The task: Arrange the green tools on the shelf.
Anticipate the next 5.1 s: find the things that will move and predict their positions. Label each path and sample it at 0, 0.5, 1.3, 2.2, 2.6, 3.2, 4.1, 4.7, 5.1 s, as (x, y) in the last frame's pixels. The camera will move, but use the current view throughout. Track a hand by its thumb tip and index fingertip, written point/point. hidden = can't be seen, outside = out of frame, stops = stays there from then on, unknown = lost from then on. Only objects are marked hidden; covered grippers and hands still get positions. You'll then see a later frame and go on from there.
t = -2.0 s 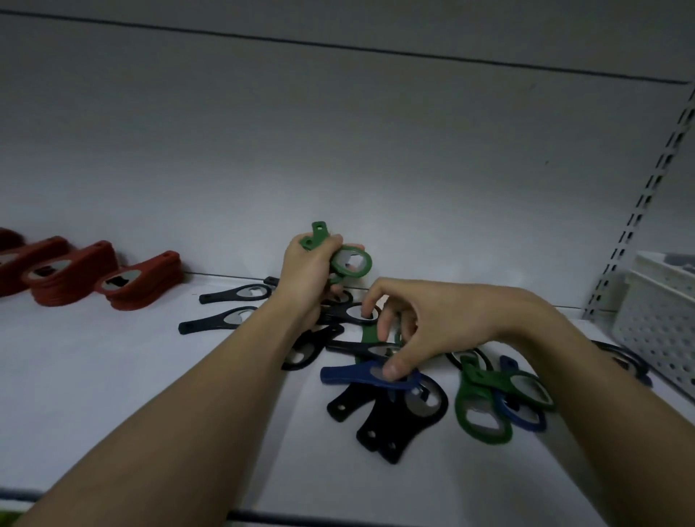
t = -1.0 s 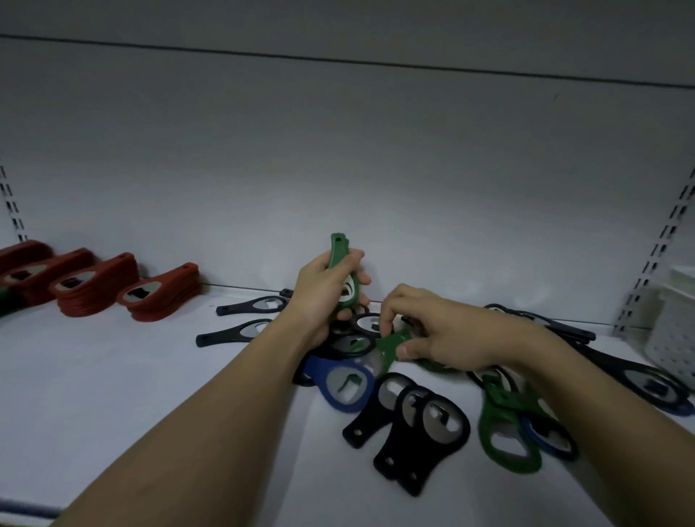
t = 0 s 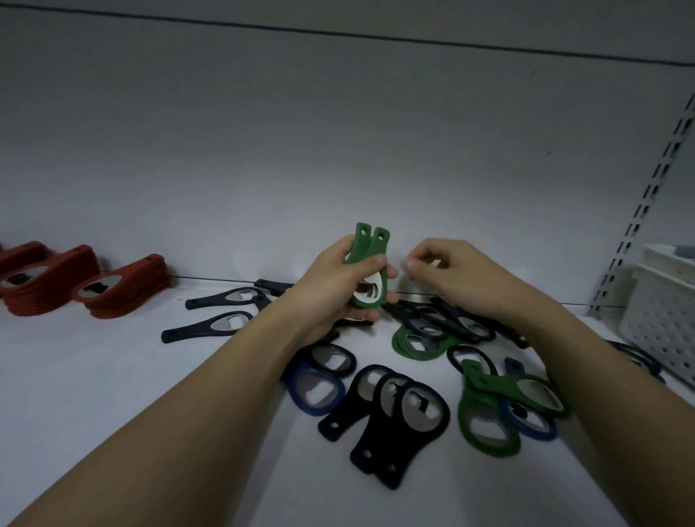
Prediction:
bunch of green bottle openers: (369, 266) (373, 274) (353, 254) (365, 253) (358, 253) (393, 267) (395, 254) (393, 245) (394, 246)
green bottle opener: (424, 341) (433, 338) (407, 308) (378, 253) (370, 256) hidden hidden hidden hidden
green bottle opener: (410, 346) (410, 346) (410, 346) (410, 346) (403, 340) (404, 270) hidden hidden hidden
left hand: (385, 254)/(388, 249) (390, 264)/(399, 262) (356, 235)/(373, 239) (379, 260)/(376, 250) (372, 256)/(368, 245) (400, 239)/(418, 243) (387, 232)/(408, 235) (394, 235)/(401, 228) (416, 253)/(407, 221)
right hand: (400, 258)/(400, 265) (458, 326)/(451, 314) (421, 299)/(412, 297) (412, 285)/(413, 289) (396, 350)/(400, 311) (415, 246)/(423, 234) (419, 233)/(414, 220) (423, 227)/(424, 214) (414, 227)/(415, 209)

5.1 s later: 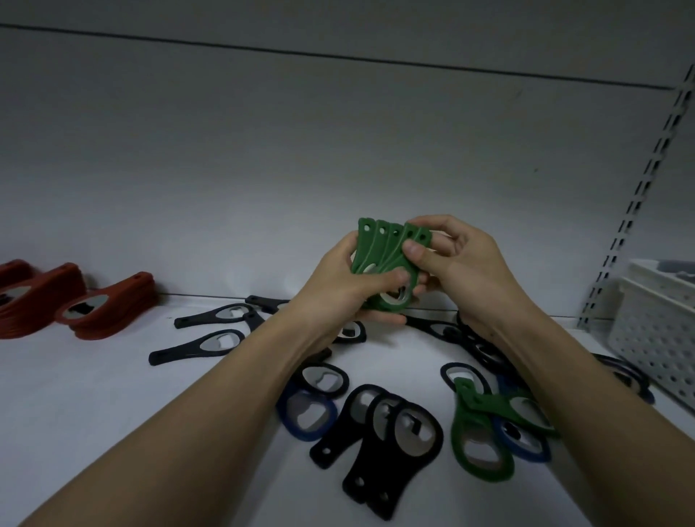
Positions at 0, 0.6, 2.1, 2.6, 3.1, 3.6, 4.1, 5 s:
bunch of green bottle openers: (386, 264) (407, 276) (415, 265) (419, 290) (370, 260) (361, 275) (356, 267) outside
green bottle opener: (479, 438) (479, 438) (476, 377) hidden hidden hidden hidden hidden
left hand: (407, 271)/(398, 239) (437, 292)/(438, 270) (438, 242)/(451, 256) (457, 301)/(461, 286) (383, 296)/(392, 276) (384, 307)/(381, 288) (371, 305)/(365, 274) outside
right hand: (405, 245)/(405, 227) (483, 390)/(470, 372) (462, 311)/(475, 324) (441, 250)/(438, 253) (353, 233)/(352, 215) (351, 250)/(345, 222) (350, 239)/(342, 217) outside

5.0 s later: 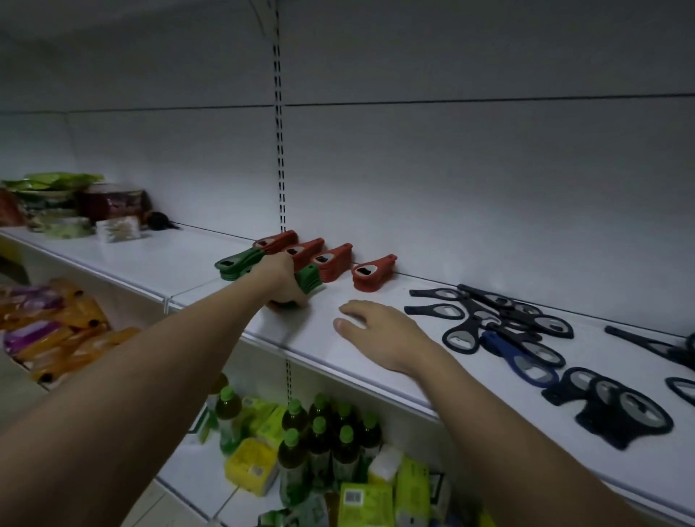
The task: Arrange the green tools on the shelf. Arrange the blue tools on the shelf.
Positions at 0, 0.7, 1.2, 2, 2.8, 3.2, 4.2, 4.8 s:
blue bottle opener stack: (521, 361) (521, 361) (521, 361) (521, 361) (574, 284) (641, 251) (678, 303) (682, 310)
left hand: (312, 300)/(289, 284) (313, 292)/(299, 274) (440, 293)/(434, 282) (525, 274)/(534, 277) (563, 233)/(583, 264) (658, 247)/(661, 246) (692, 282)/outside outside
right hand: (336, 318)/(340, 303) (351, 300)/(357, 322) (490, 290)/(485, 305) (539, 321)/(541, 312) (579, 252)/(581, 248) (687, 261)/(675, 277) outside outside

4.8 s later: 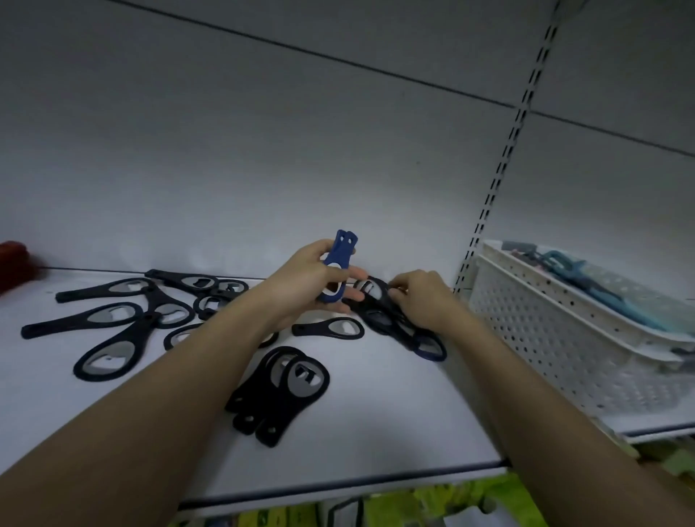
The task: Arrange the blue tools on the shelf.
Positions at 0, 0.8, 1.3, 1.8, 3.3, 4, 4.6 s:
blue bottle opener stack: (338, 265) (318, 253) (349, 268) (330, 261) (321, 243) (173, 257) outside
blue bottle opener: (428, 344) (423, 352) (374, 276) hidden hidden hidden hidden
left hand: (346, 272)/(356, 252) (324, 270)/(329, 252) (358, 247)/(372, 252) (341, 252)/(344, 243) (336, 258)/(341, 238) (191, 286)/(186, 264) outside
right hand: (392, 290)/(386, 293) (399, 334)/(421, 328) (372, 256)/(379, 254) (434, 295)/(437, 298) (318, 217)/(317, 212) (248, 249)/(237, 252) outside

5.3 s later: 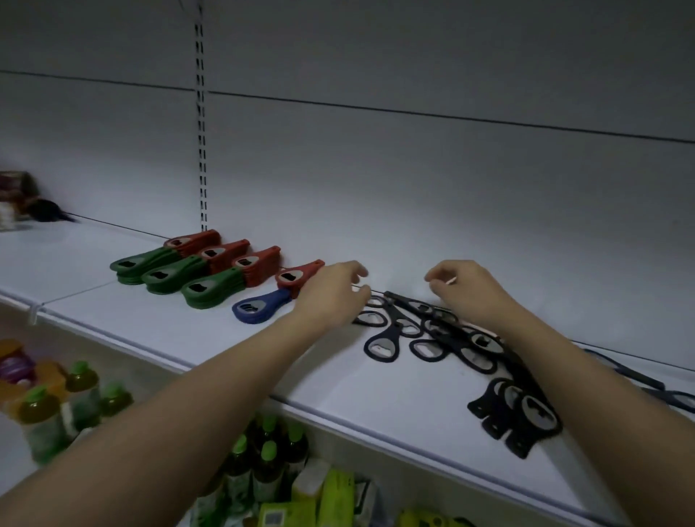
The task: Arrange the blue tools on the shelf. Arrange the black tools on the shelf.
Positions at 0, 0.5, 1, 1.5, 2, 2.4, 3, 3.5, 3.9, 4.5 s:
black bottle opener stack: hidden (418, 308) (424, 274) (411, 285) (415, 283) (415, 286) (410, 286) (420, 291) (399, 279) (395, 276)
black bottle opener: hidden hidden (448, 331) (455, 334) (452, 271) (424, 282) hidden hidden hidden hidden
black bottle opener: (469, 352) (469, 352) (469, 352) (469, 352) (469, 352) (469, 352) (448, 308) (430, 287) hidden hidden
black bottle opener: hidden hidden hidden hidden (447, 315) (447, 315) (447, 315) (447, 315) (435, 313) (463, 288)
left hand: (366, 284)/(367, 271) (401, 305)/(401, 299) (414, 264)/(419, 258) (416, 276)/(418, 275) (425, 262)/(431, 274) (419, 286)/(426, 274) (414, 279)/(430, 286) (430, 286)/(440, 288) (402, 259)/(418, 274) (396, 259)/(412, 265)
right hand: (433, 282)/(423, 282) (428, 309)/(424, 309) (437, 286)/(433, 287) (456, 333)/(454, 328) (459, 266)/(456, 273) (440, 299)/(448, 307) (447, 283)/(451, 287) (457, 276)/(453, 261) (442, 311)/(440, 305) (448, 295)/(458, 290)

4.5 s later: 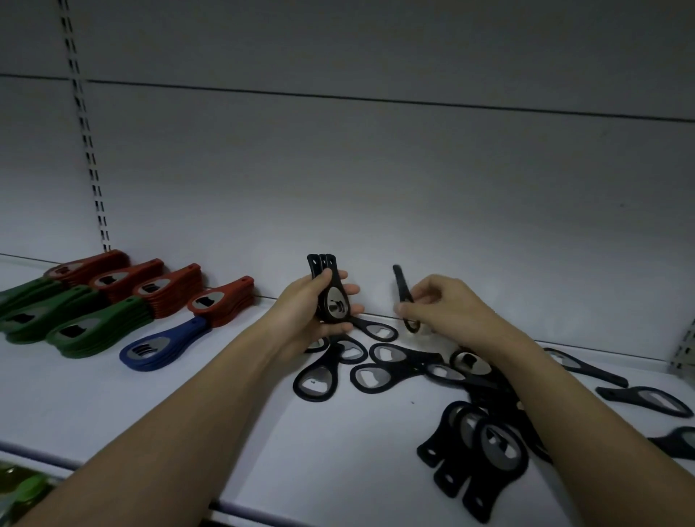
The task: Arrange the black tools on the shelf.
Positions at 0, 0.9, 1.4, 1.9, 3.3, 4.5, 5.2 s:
black bottle opener stack: (330, 290) (319, 285) (328, 289) (339, 294) (312, 285) (306, 288) (362, 316)
black bottle opener: (402, 354) (402, 354) (394, 348) (401, 293) hidden hidden hidden
black bottle opener: (374, 329) (374, 329) (374, 329) (374, 329) (383, 337) (313, 286) hidden
black bottle opener: (382, 375) (382, 375) (382, 375) (382, 375) (382, 375) (381, 378) (373, 313)
left hand: (330, 269)/(350, 275) (327, 268)/(337, 270) (337, 282)/(346, 276) (349, 280)/(359, 282) (330, 274)/(330, 272) (301, 265)/(318, 275) (377, 284)/(395, 306)
right hand: (392, 307)/(405, 299) (386, 322)/(383, 329) (412, 354)/(416, 346) (422, 282)/(417, 275) (391, 342)/(396, 338) (403, 386)/(405, 370) (391, 297)/(389, 282)

